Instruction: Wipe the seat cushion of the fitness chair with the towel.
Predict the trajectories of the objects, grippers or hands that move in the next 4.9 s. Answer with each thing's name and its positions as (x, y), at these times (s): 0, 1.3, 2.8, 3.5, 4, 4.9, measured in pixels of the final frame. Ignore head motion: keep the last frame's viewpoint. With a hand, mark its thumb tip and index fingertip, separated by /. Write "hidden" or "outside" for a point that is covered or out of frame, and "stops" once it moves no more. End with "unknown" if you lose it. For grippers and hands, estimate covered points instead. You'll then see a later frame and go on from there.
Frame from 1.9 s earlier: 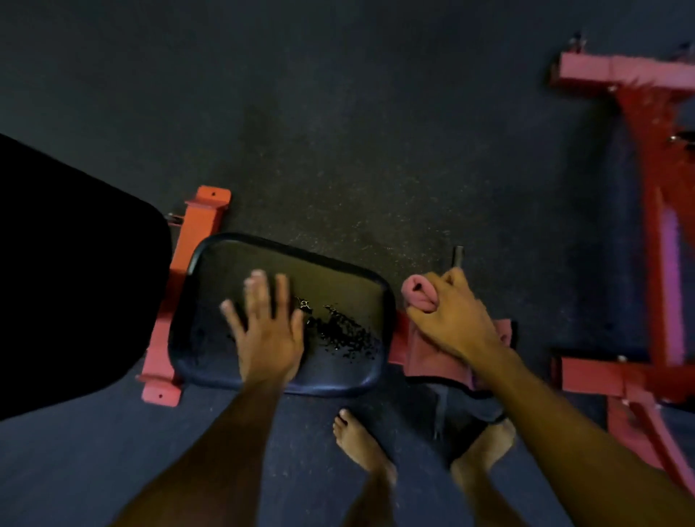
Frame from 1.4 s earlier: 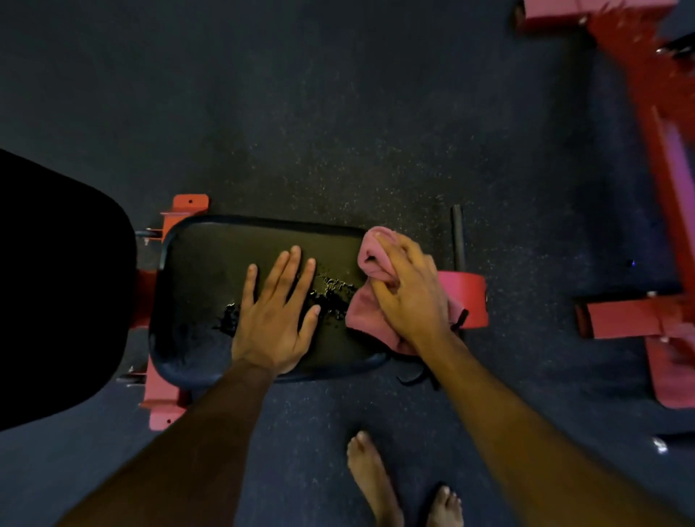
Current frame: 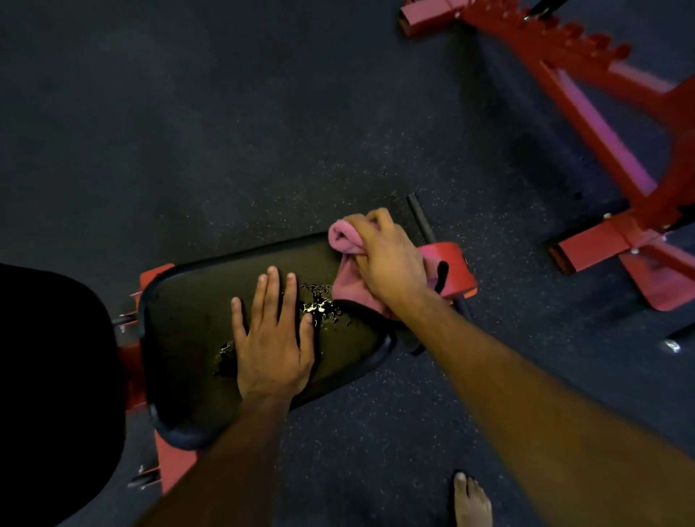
pink towel with black trim: (371, 274) outside (377, 375) (307, 411) (323, 401) (236, 443)
left hand: (302, 314)/(283, 278) outside (279, 332)/(302, 288) stops
right hand: (361, 258)/(350, 229) outside (381, 353)/(403, 353) (319, 391)/(356, 380) (329, 385)/(360, 382) (254, 422)/(278, 421)

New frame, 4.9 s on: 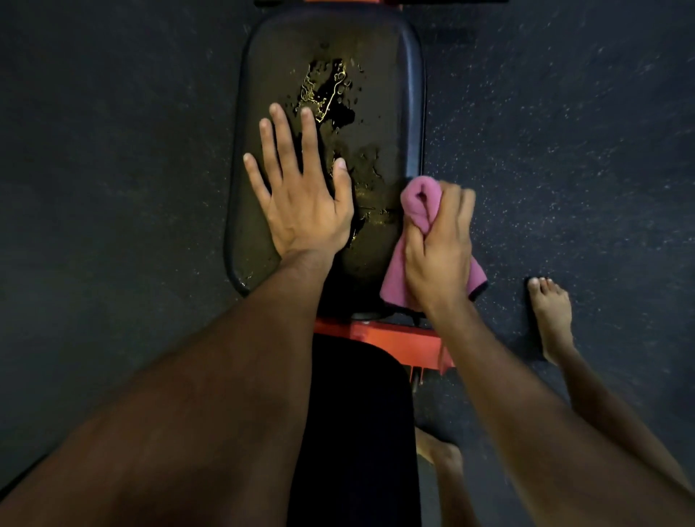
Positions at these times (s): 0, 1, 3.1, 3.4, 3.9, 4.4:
pink towel with black trim: (426, 252) outside (266, 237) (469, 219) (590, 123) (391, 52)
left hand: (331, 163)/(295, 116) (410, 260)/(310, 219) (293, 412)/(194, 403) (376, 348)/(285, 292) (519, 183)/(447, 200) (305, 209)/(261, 222)
right hand: (415, 227)/(427, 205) (649, 324)/(606, 285) (349, 294)/(329, 313) (458, 265)/(402, 298) (497, 39)/(425, 61) (368, 92)/(343, 81)

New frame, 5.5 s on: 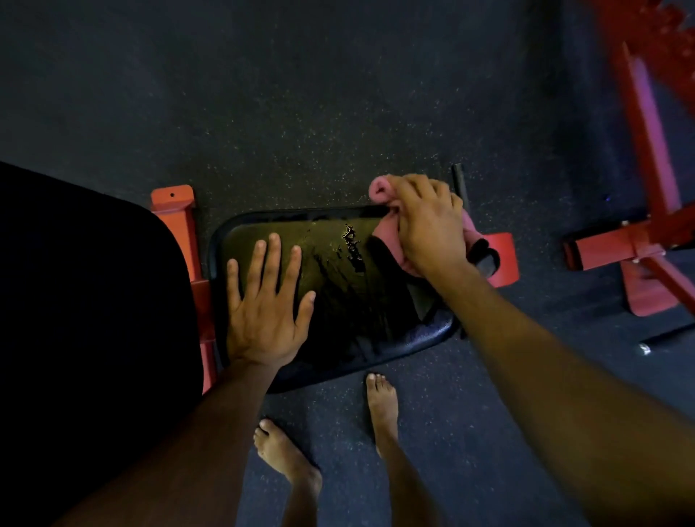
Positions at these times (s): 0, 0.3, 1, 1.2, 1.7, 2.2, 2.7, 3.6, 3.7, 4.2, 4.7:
pink towel with black trim: (421, 230) (440, 336) (341, 264) (371, 338) (386, 335) (365, 296) (285, 334) (353, 280) (301, 265) (400, 495) hidden
left hand: (305, 289)/(287, 247) (305, 288)/(287, 246) (249, 315)/(221, 284) (253, 317)/(223, 286) (251, 317)/(225, 285) (260, 371)/(223, 321) (107, 405)/(84, 309) (117, 407)/(89, 311) (124, 404)/(95, 309) (162, 432)/(164, 328) unknown
right hand: (401, 213)/(394, 187) (423, 350)/(412, 314) (308, 305)/(294, 263) (351, 352)/(328, 313) (359, 353)/(338, 324) (331, 288)/(304, 256) (278, 382)/(250, 365) (312, 293)/(280, 275) (270, 276)/(244, 250) (375, 474)/(325, 451) unknown

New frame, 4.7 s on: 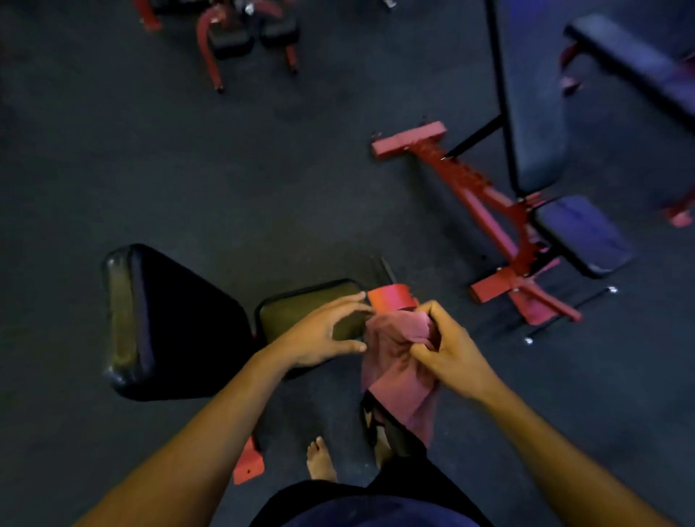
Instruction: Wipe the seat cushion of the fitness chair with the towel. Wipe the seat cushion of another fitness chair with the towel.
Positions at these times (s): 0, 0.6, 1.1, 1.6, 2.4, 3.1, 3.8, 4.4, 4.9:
pink towel with black trim: (400, 369) (624, 400) outside outside outside (633, 243) (638, 231) (633, 253) (645, 240)
left hand: (366, 347)/(370, 311) (603, 376)/(586, 350) outside (654, 276)/(638, 259) (653, 248)/(625, 232) (593, 231)/(572, 220) (589, 230)/(572, 220) (577, 229)/(564, 220) (576, 231)/(564, 220)
right hand: (415, 350)/(415, 331) outside/(687, 371) outside outside outside (624, 237)/(617, 231) (624, 235)/(619, 220) (622, 258)/(612, 249) (630, 236)/(619, 232)

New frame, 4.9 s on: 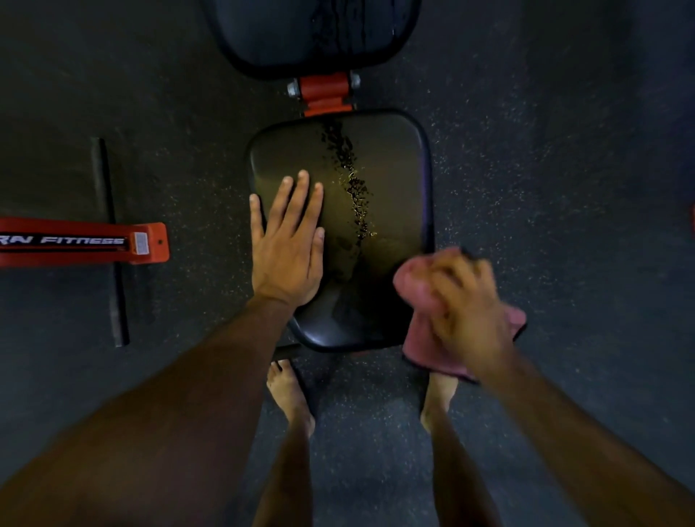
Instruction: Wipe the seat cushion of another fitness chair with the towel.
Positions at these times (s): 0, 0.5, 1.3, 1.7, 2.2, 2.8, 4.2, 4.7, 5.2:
pink towel with black trim: (451, 315) (423, 250) (394, 130) (393, 121) (398, 134) (308, 150) (402, 343) (352, 336) (437, 312)
left hand: (317, 226)/(312, 184) (317, 226)/(310, 184) (318, 227)/(310, 185) (318, 230)/(312, 188) (323, 238)/(316, 198) (373, 309)/(362, 265) (327, 195)/(338, 153) (325, 189)/(341, 149) (374, 230)/(368, 182)
right hand: (427, 289)/(417, 267) (390, 260)/(373, 226) (351, 125)/(338, 97) (349, 116)/(343, 88) (356, 120)/(347, 93) (260, 181)/(246, 137) (374, 339)/(379, 302) (321, 359)/(308, 325) (441, 271)/(442, 265)

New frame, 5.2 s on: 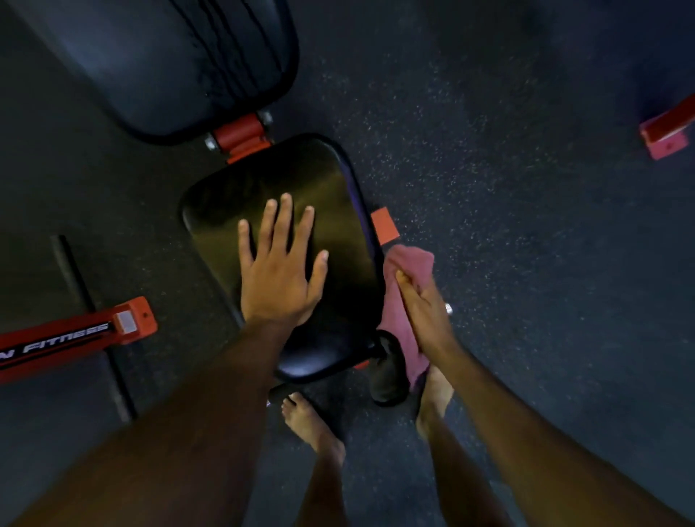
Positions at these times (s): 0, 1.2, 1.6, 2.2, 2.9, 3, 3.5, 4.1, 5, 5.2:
pink towel with black trim: (405, 313) (349, 168) (371, 205) (353, 183) (202, 186) (229, 165) (208, 178) (282, 144) (443, 336) (393, 358)
right hand: (397, 273)/(397, 266) (321, 130)/(328, 109) (356, 193)/(359, 175) (329, 140)/(339, 131) (165, 216)/(159, 203) (210, 187)/(203, 176) (179, 205)/(175, 200) (243, 164)/(230, 157) (425, 297)/(440, 289) (402, 329)/(421, 319)

